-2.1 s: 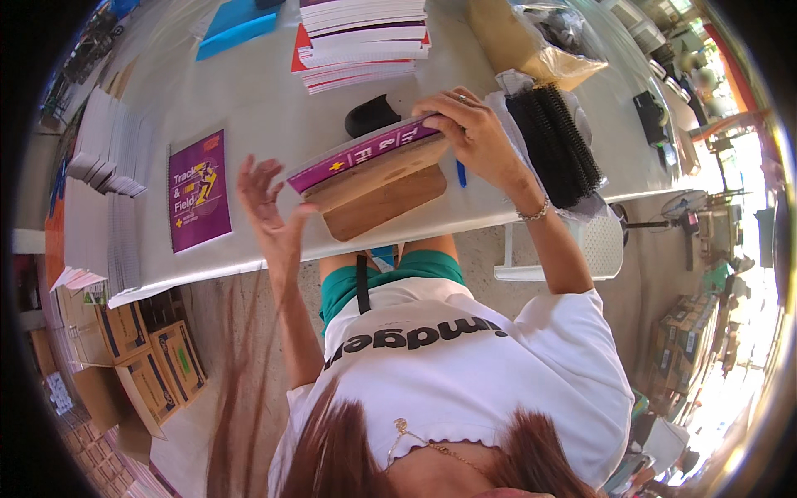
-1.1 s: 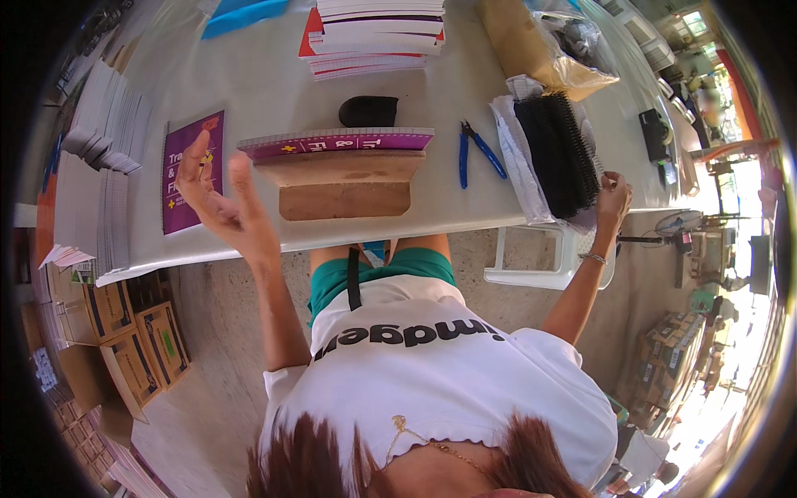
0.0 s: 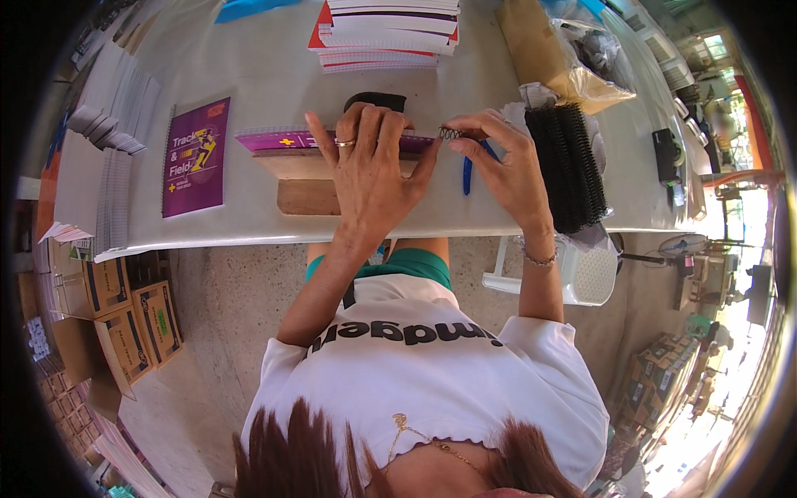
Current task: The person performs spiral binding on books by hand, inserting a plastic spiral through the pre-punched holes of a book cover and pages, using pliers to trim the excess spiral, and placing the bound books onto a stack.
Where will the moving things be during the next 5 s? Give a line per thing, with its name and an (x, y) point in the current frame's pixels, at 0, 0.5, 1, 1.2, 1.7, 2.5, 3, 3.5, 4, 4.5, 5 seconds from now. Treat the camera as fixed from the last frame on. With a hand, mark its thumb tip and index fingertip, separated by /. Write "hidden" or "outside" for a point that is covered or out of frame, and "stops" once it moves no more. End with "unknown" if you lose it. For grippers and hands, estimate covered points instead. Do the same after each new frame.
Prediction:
black plastic spiral coil: (496, 146) (488, 150) (488, 147) (486, 147) (481, 148) (478, 148) (478, 151) (477, 152) (472, 146) (444, 146) (438, 147)
black rubber pad: (375, 102) (375, 102) (375, 102) (375, 102) (375, 102) (375, 102) (375, 102) (375, 102) (375, 102) (370, 102) (403, 99)
left hand: (430, 146)/(405, 125) (426, 147)/(405, 123) (416, 147)/(412, 124) (415, 146)/(413, 120) (413, 151)/(412, 120) (410, 154)/(415, 98) (411, 153)/(417, 99) (415, 152)/(415, 99) (415, 159)/(404, 98) (413, 160)/(412, 139) (417, 159)/(415, 136)
right hand: (454, 144)/(455, 125) (452, 146)/(452, 129) (439, 144)/(447, 130) (437, 143)/(444, 130) (428, 144)/(434, 135) (426, 147)/(431, 134) (426, 155)/(426, 139) (419, 146)/(425, 135) (416, 158)/(414, 139) (393, 144)/(358, 113) (403, 123)/(387, 81)

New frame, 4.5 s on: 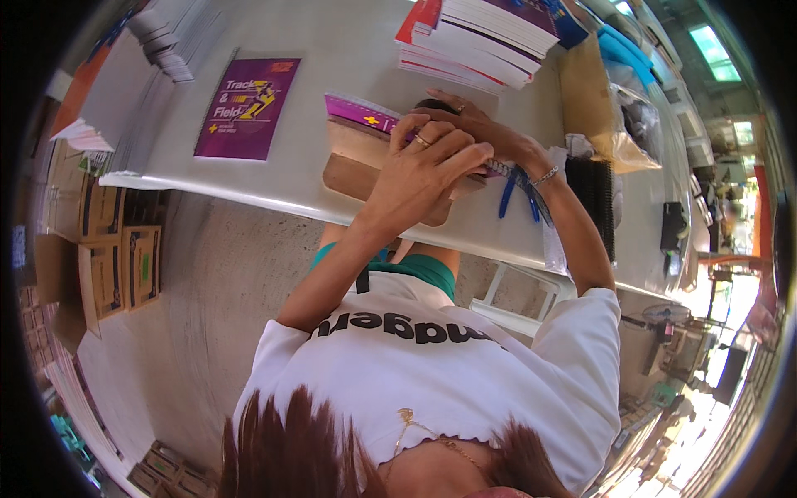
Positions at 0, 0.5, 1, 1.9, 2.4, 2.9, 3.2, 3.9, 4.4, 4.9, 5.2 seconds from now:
purple Track & Field book: (398, 129) (394, 126) (395, 126) (407, 134) (403, 128) (410, 124) (409, 121) (407, 122) (413, 115) (407, 120) (406, 121)
black plastic spiral coil: (503, 168) (498, 168) (504, 174) (506, 186) (497, 181) (507, 177) (509, 187) (506, 191) (522, 165) stops
black rubber pad: (436, 108) (465, 115) (512, 133) (503, 154) (491, 143) (491, 128) (482, 141) (475, 140) (492, 154) stops
left hand: (475, 172)/(481, 154) (478, 172)/(484, 152) (477, 166)/(475, 150) (448, 162)/(426, 132) (449, 157)/(426, 130) (451, 152)/(426, 128) (449, 154)/(426, 130) (452, 157)/(425, 129) (456, 143)/(423, 120) (451, 139)/(445, 131) (450, 137)/(452, 132)
right hand: (443, 153)/(421, 115) (458, 137)/(453, 94) (546, 135)/(504, 100) (531, 164)/(485, 132) (482, 164)/(470, 130) (495, 152)/(473, 124) (491, 162)/(463, 126) (479, 162)/(456, 131) (538, 138)/(543, 111) (494, 191)/(525, 176) (508, 201)/(531, 184)

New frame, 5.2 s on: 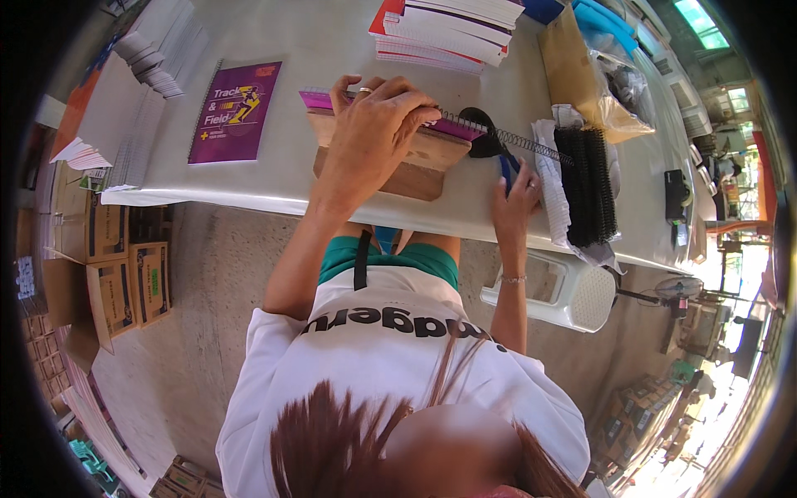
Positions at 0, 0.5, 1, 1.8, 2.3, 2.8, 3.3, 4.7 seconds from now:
black plastic spiral coil: (504, 136) (504, 136) (501, 139) (501, 146) (499, 146) (501, 149) (483, 141) (495, 146)
black rubber pad: (479, 132) (479, 132) (479, 132) (479, 132) (479, 132) (479, 132) (479, 132) (473, 112)
blue-handled cutting pliers: (509, 166) (452, 200) (431, 170) (436, 163) (429, 164) (466, 191) (521, 113) (524, 145)
left hand: (428, 114)/(430, 111) (435, 113)/(442, 106) (415, 115)/(441, 105) (422, 121)/(439, 111) (442, 126)/(440, 113) (437, 119)/(436, 111) (654, 43)/(673, 19) (425, 131)/(392, 103)
right hand: (502, 181)/(524, 162) (485, 198)/(429, 186) (474, 158)/(401, 158) (477, 150)/(410, 171) (462, 153)/(406, 176) (467, 195)/(458, 205) (504, 115)/(515, 112) (488, 101)/(460, 95)

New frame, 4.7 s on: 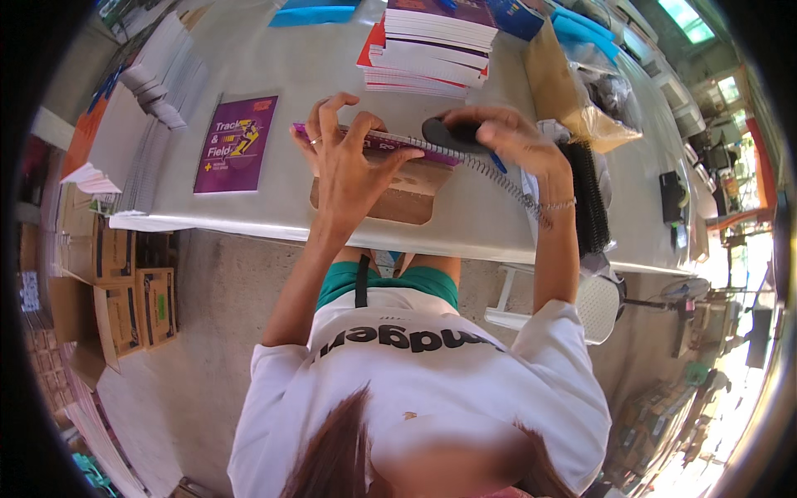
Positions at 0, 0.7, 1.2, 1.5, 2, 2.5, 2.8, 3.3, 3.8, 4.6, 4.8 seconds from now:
purple Track & Field book: (380, 142) (375, 135) (372, 133) (376, 133) (380, 133) (376, 131) (375, 127) (374, 129) (373, 131) (367, 132) (367, 134)
black plastic spiral coil: (477, 166) (479, 157) (460, 151) (444, 159) (458, 147) (462, 148) (462, 148) (462, 148) (447, 137) (419, 129) (414, 131)
black rubber pad: (455, 134) (462, 127) (428, 124) (428, 132) (429, 113) (433, 100) (421, 112) (423, 89) (411, 114) (397, 113) (370, 110)
left hand: (412, 156)/(379, 131) (394, 139)/(343, 104) (383, 141)/(327, 117) (385, 144)/(335, 116) (368, 136)/(322, 106) (359, 136)/(318, 104) (356, 131)/(318, 102) (351, 134)/(316, 109) (351, 128)/(308, 97) (335, 130)/(313, 103) (331, 131)/(309, 101)
right hand: (466, 123)/(444, 119) (501, 138)/(448, 122) (443, 130)/(422, 120) (441, 136)/(426, 127) (470, 92)/(424, 102) (470, 63)/(437, 78) (429, 111)/(427, 114) (453, 63)/(429, 72) (399, 122)/(407, 117) (390, 111)/(412, 110) (370, 107)/(383, 115)

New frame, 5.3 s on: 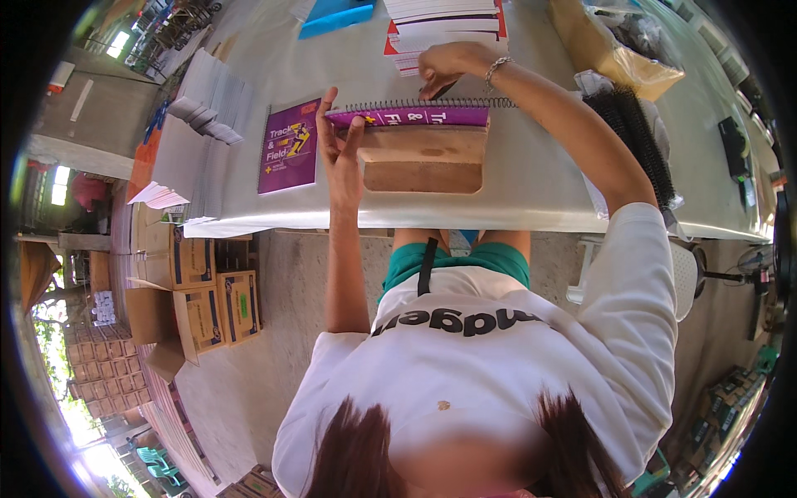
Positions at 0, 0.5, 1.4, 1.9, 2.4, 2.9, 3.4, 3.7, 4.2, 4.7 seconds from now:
purple Track & Field book: (408, 118) (395, 122) (415, 113) (409, 108) (405, 111) (404, 113) (284, 126) (251, 144) (279, 148) (268, 144)
black plastic spiral coil: (425, 103) (424, 111) (438, 102) (439, 103) (443, 105) (446, 108) (324, 94) (306, 131) (332, 151) (323, 138)
black rubber pad: (437, 90) (352, 89) (440, 86) stops
blue-handled cutting pliers: (524, 109) (524, 109) (528, 100) (525, 113) (386, 171) (425, 171) (553, 152) stops
wooden book stand: (422, 158) (422, 158) (447, 156) (443, 156) (448, 153) (437, 148) stops
left hand: (363, 120)/(337, 90) (355, 127)/(322, 100) (387, 134)/(372, 124) (381, 135)/(372, 119) (375, 149)/(377, 125) (379, 143)/(368, 116) (252, 115)/(258, 102) (274, 74)/(272, 49) (301, 201)/(297, 161) (294, 183)/(279, 160)
right hand: (398, 96)/(421, 90) (348, 57)/(360, 89) (530, 113)/(534, 86) (505, 127)/(521, 86) (393, 185)/(394, 149) (427, 177)/(429, 152) (536, 145)/(542, 134) stops

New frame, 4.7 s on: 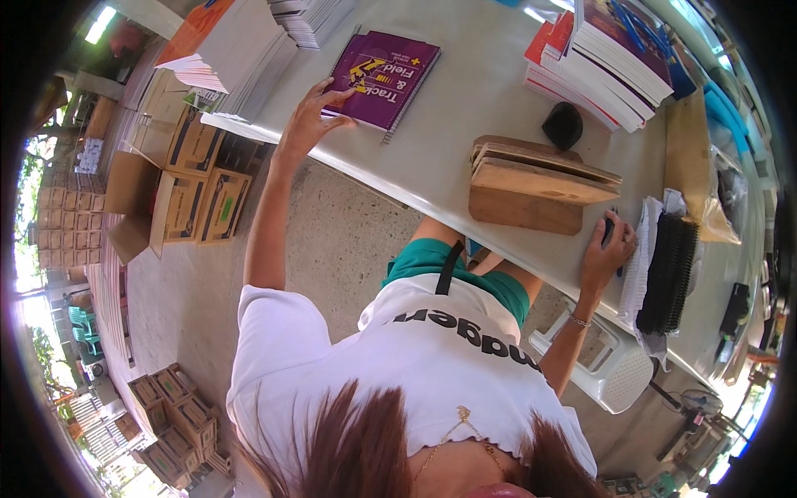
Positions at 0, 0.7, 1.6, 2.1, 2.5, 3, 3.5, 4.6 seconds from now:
blue-handled cutting pliers: (611, 235) (611, 234) (611, 233) (612, 234) (616, 225) (627, 239) stops
purple Track & Field book: (629, 36) (629, 36) (629, 36) (629, 36) (629, 36) (582, 5) (590, 8) outside
blue-handled pliers: (636, 30) (636, 30) (636, 30) (636, 30) (636, 30) (636, 30) (635, 21) (665, 42)
left hand: (355, 123)/(350, 91) (336, 116)/(335, 95) (341, 67)/(332, 61) (341, 68)/(334, 60) (505, 18)/outside outside outside outside
right hand: (602, 223)/(609, 214) (602, 223)/(609, 214) (601, 221)/(608, 213) (600, 223)/(608, 214) (598, 208)/(605, 198) (645, 77)/(646, 61) (596, 15)/(612, 24) (651, 50)/(653, 40)

